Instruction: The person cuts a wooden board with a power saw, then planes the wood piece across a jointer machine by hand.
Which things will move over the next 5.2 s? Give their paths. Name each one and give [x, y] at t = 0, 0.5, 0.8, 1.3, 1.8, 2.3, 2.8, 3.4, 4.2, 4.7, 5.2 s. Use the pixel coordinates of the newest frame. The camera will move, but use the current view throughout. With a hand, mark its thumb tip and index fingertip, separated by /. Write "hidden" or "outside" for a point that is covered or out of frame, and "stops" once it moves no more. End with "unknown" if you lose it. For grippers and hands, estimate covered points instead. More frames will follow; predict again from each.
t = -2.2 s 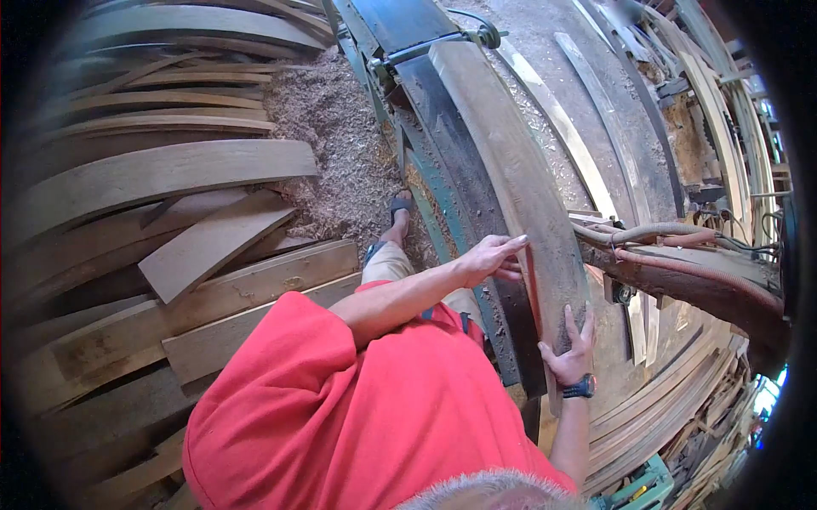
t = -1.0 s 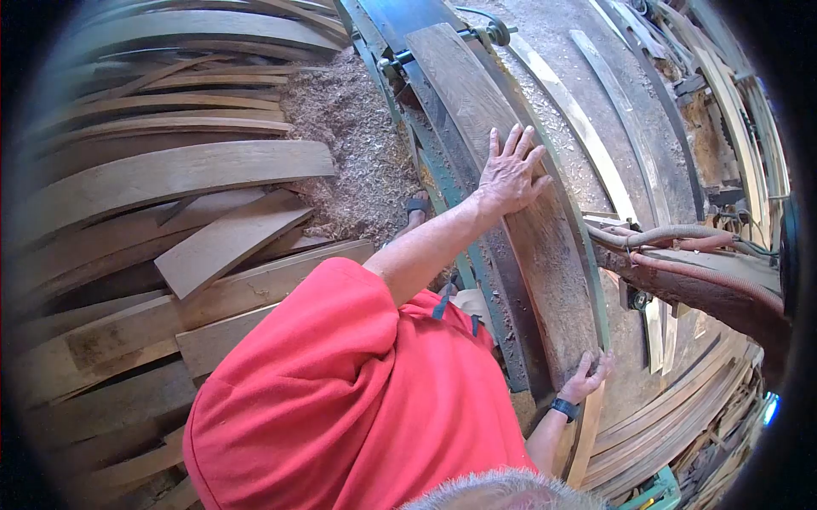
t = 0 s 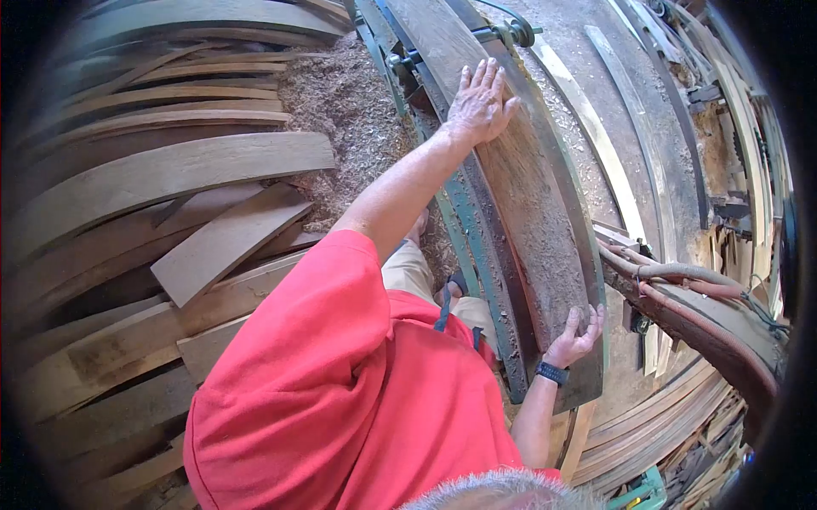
wooden board with one planed face: [508, 143] [493, 101] [485, 87] [471, 76] [463, 55] [455, 46] [453, 38] [459, 42] [459, 36] [455, 41] [442, 35]
left hand: [517, 100]/[499, 67] [497, 64]/[482, 38] [484, 48]/[475, 27] [461, 27]/[466, 15] [448, 10]/outside outside [464, 4]/outside unknown
right hand: [577, 309]/[590, 307] [570, 276]/[583, 273] [568, 259]/[582, 253] [555, 220]/[562, 210] [546, 186]/[552, 180] [530, 159]/[539, 155] [526, 144]/[536, 142] [517, 134]/[532, 133] [463, 62]/[487, 32] [418, 31]/outside [407, 18]/outside

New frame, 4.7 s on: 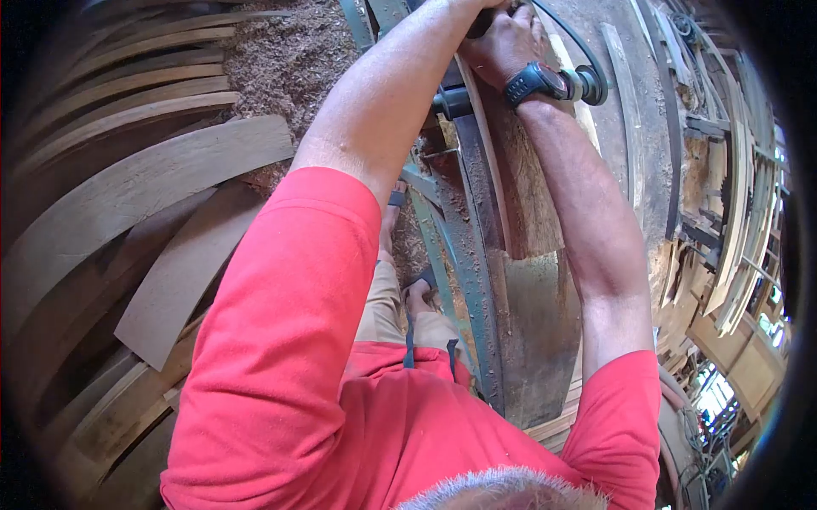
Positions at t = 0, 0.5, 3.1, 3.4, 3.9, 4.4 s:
wooden board with one planed face: [498, 57] [485, 48] outside outside [513, 21] [467, 53]
left hand: outside outside [323, 275]/[334, 285] [313, 262]/[329, 266] [398, 185]/[448, 191] [457, 211]/[484, 209]
right hand: [451, 34]/outside [438, 8]/outside outside outside outside [548, 154]/[512, 110]

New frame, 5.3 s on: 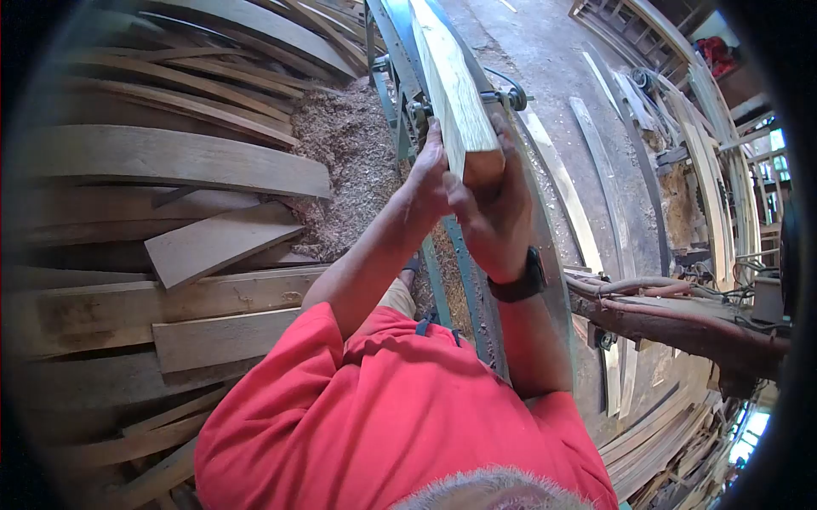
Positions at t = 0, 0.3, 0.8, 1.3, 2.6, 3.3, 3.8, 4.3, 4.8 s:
wooden board with one planed face: [451, 83] [455, 77] [438, 105] [488, 153] [513, 305] [530, 345] [523, 385] [529, 396] [543, 428]
left hand: [429, 116]/[481, 107] [438, 112]/[486, 105] [420, 127]/[459, 129] [464, 160]/[492, 174] [502, 326]/[502, 327] [636, 382]/[623, 388] [549, 409]/[574, 402] [506, 371]/[558, 383] [523, 411]/[567, 411]
right hand: [453, 180]/[505, 120] [461, 169]/[512, 113] [439, 208]/[476, 156] [507, 271]/[542, 233] [460, 463]/[449, 456] [498, 476]/[489, 468] [502, 474]/[490, 470] [510, 473]/[495, 468] [536, 482]/[524, 479]

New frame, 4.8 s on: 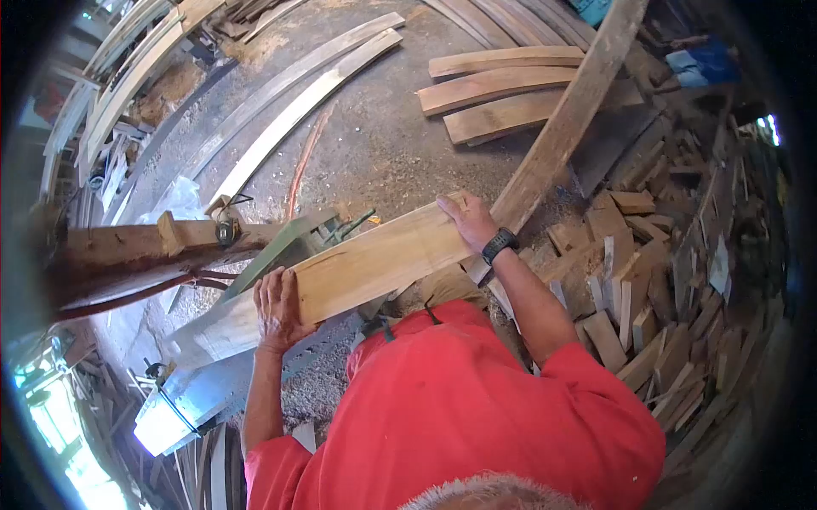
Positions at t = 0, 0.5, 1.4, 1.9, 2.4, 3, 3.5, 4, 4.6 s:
wooden board with one planed face: [329, 280] [331, 300] [384, 181] [393, 95] [366, 109] [282, 117] [275, 100] [282, 104] [282, 104]
left hand: [319, 321]/[290, 271] [333, 307]/[295, 263] [393, 155]/[345, 106] [385, 44]/[355, 20] [329, 67]/[321, 37] [298, 104]/[287, 115] [350, 127]/[349, 140] [305, 106]/[307, 113] [300, 124]/[303, 133]
right hand: [439, 203]/[455, 200] [435, 177]/[443, 175] [442, 18]/[448, 28] outside outside [293, 49]/[302, 52] [286, 33]/[291, 23] [406, 28]/[410, 30] [406, 39]/[411, 43]

